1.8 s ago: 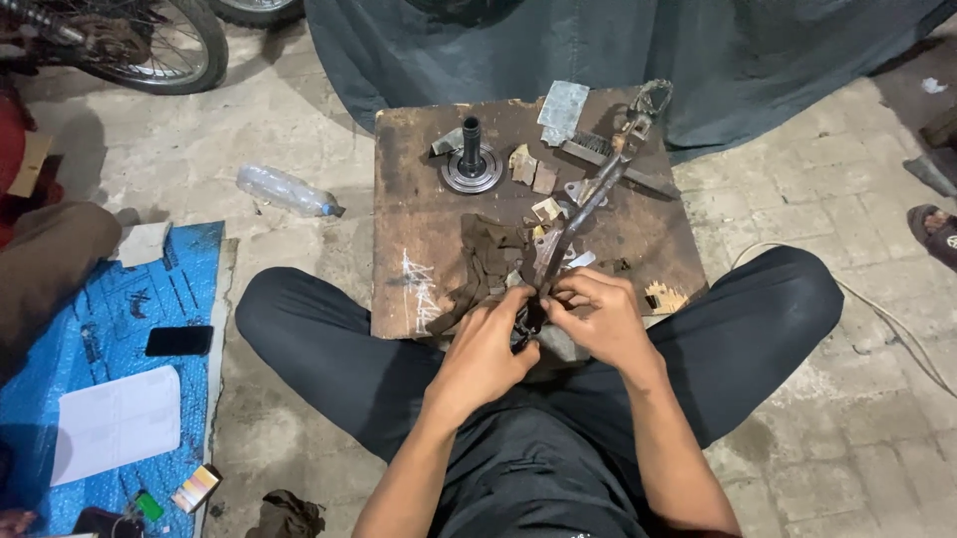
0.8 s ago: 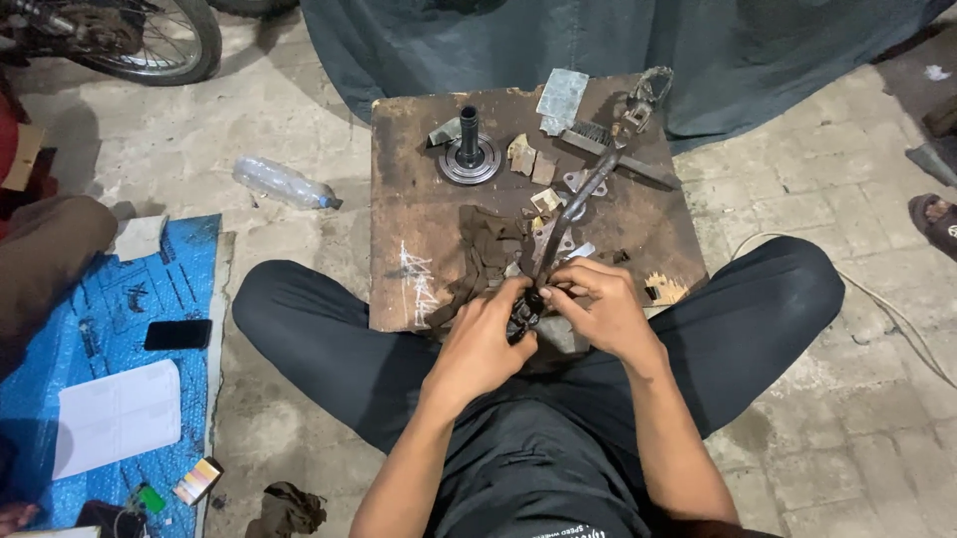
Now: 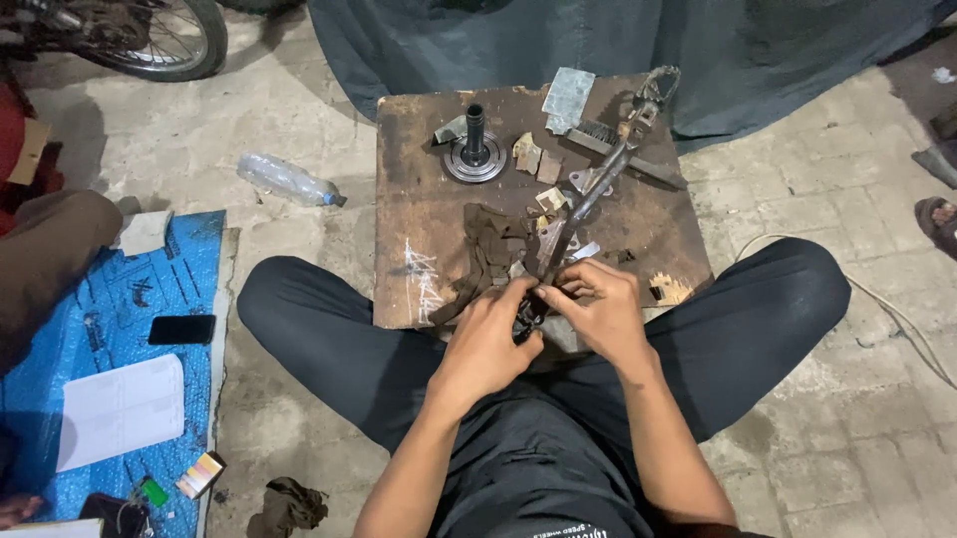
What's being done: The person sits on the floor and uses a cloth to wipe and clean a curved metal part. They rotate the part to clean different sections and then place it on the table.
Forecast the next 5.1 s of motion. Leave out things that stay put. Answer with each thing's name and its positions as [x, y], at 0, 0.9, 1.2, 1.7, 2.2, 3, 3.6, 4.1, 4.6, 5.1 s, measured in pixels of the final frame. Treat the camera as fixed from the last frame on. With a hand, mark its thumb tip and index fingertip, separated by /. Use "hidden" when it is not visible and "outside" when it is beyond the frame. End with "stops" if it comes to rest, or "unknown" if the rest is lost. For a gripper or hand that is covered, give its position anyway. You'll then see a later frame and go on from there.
left hand: [532, 337]/[529, 286] [535, 334]/[530, 285] [532, 336]/[528, 287] [544, 343]/[529, 275] [547, 340]/[534, 273] [552, 346]/[539, 280] [552, 349]/[533, 275] [554, 352]/[533, 275] [543, 348]/[531, 279] [542, 345]/[535, 273]
right hand: [544, 287]/[553, 283] [544, 288]/[559, 283] [549, 289]/[553, 284] [566, 294]/[568, 287] [558, 300]/[565, 290] [566, 280]/[568, 286] [560, 282]/[562, 290] [563, 276]/[564, 286] [562, 280]/[564, 290] [557, 288]/[571, 289]

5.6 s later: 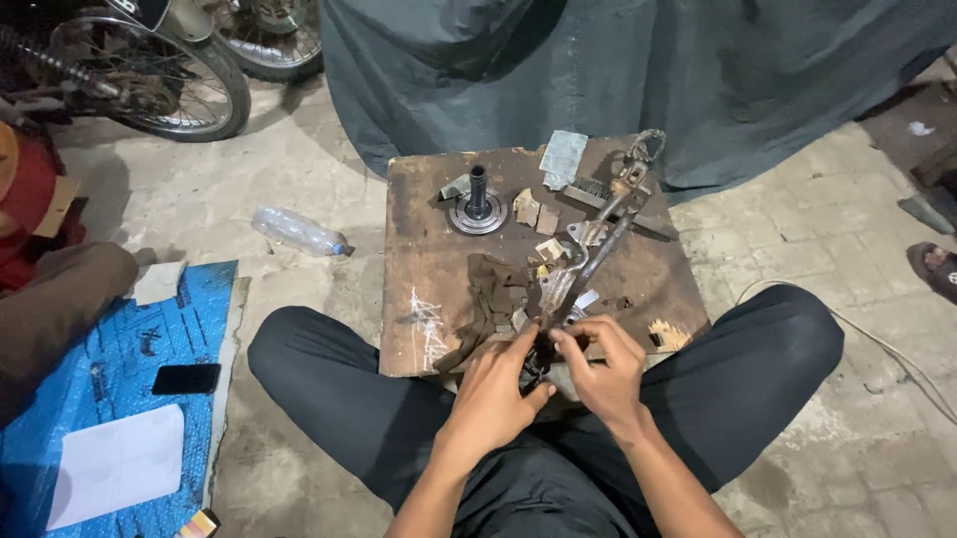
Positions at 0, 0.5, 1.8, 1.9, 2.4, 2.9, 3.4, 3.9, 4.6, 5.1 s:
right hand: [557, 334]/[569, 334] [548, 339]/[560, 342] [557, 323]/[571, 312] [567, 318]/[575, 311] [555, 319]/[565, 312] [544, 334]/[554, 335] [538, 316]/[548, 325] [547, 315]/[556, 327] stops

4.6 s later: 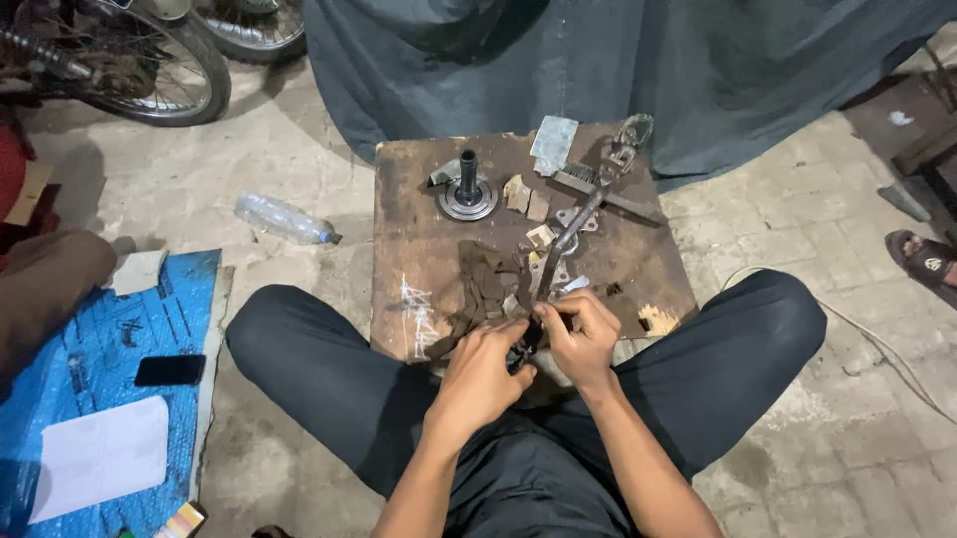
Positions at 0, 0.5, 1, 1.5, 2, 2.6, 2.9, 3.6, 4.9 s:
left hand: [527, 371]/[522, 322] [526, 366]/[520, 319] [526, 363]/[521, 315] [529, 362]/[524, 313] [528, 365]/[524, 320] [530, 361]/[524, 314] [531, 363]/[526, 315] [534, 364]/[525, 318] [571, 327]/[563, 330]
right hand: [540, 297]/[547, 314] [537, 295]/[547, 312] [540, 291]/[549, 306] [532, 303]/[545, 317] [541, 296]/[552, 313] [534, 300]/[542, 308] [537, 296]/[540, 307] [548, 295]/[542, 314] [713, 276]/[672, 292]

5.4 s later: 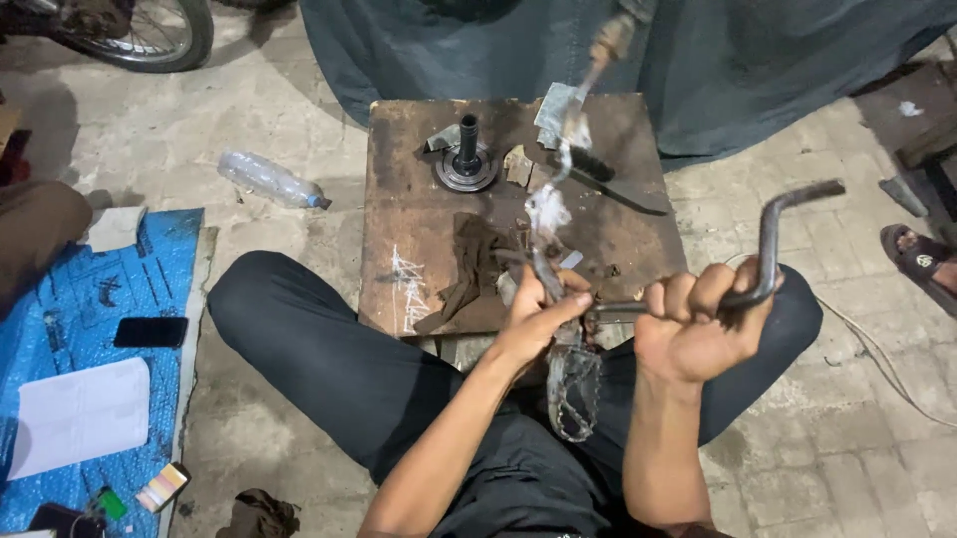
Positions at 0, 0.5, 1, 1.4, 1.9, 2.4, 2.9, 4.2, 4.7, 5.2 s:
curved metal footpeg bar with kickstand: [559, 176] [416, 185] [399, 204] [421, 212] [425, 214] [433, 208] stops
left hand: [581, 301]/[556, 279] [516, 280]/[474, 266] [487, 290]/[451, 286] [492, 294]/[458, 290] [504, 295]/[467, 286] [507, 300]/[475, 288] [502, 282]/[496, 288] [502, 278]/[504, 303] stops
right hand: [774, 284]/[747, 292] [641, 215]/[639, 225] [579, 229]/[578, 236] [588, 235]/[590, 246] [616, 250]/[602, 262] [556, 298]/[563, 286] [525, 312]/[527, 300] [523, 310]/[522, 301] [517, 303]/[512, 294] [521, 302]/[513, 297]

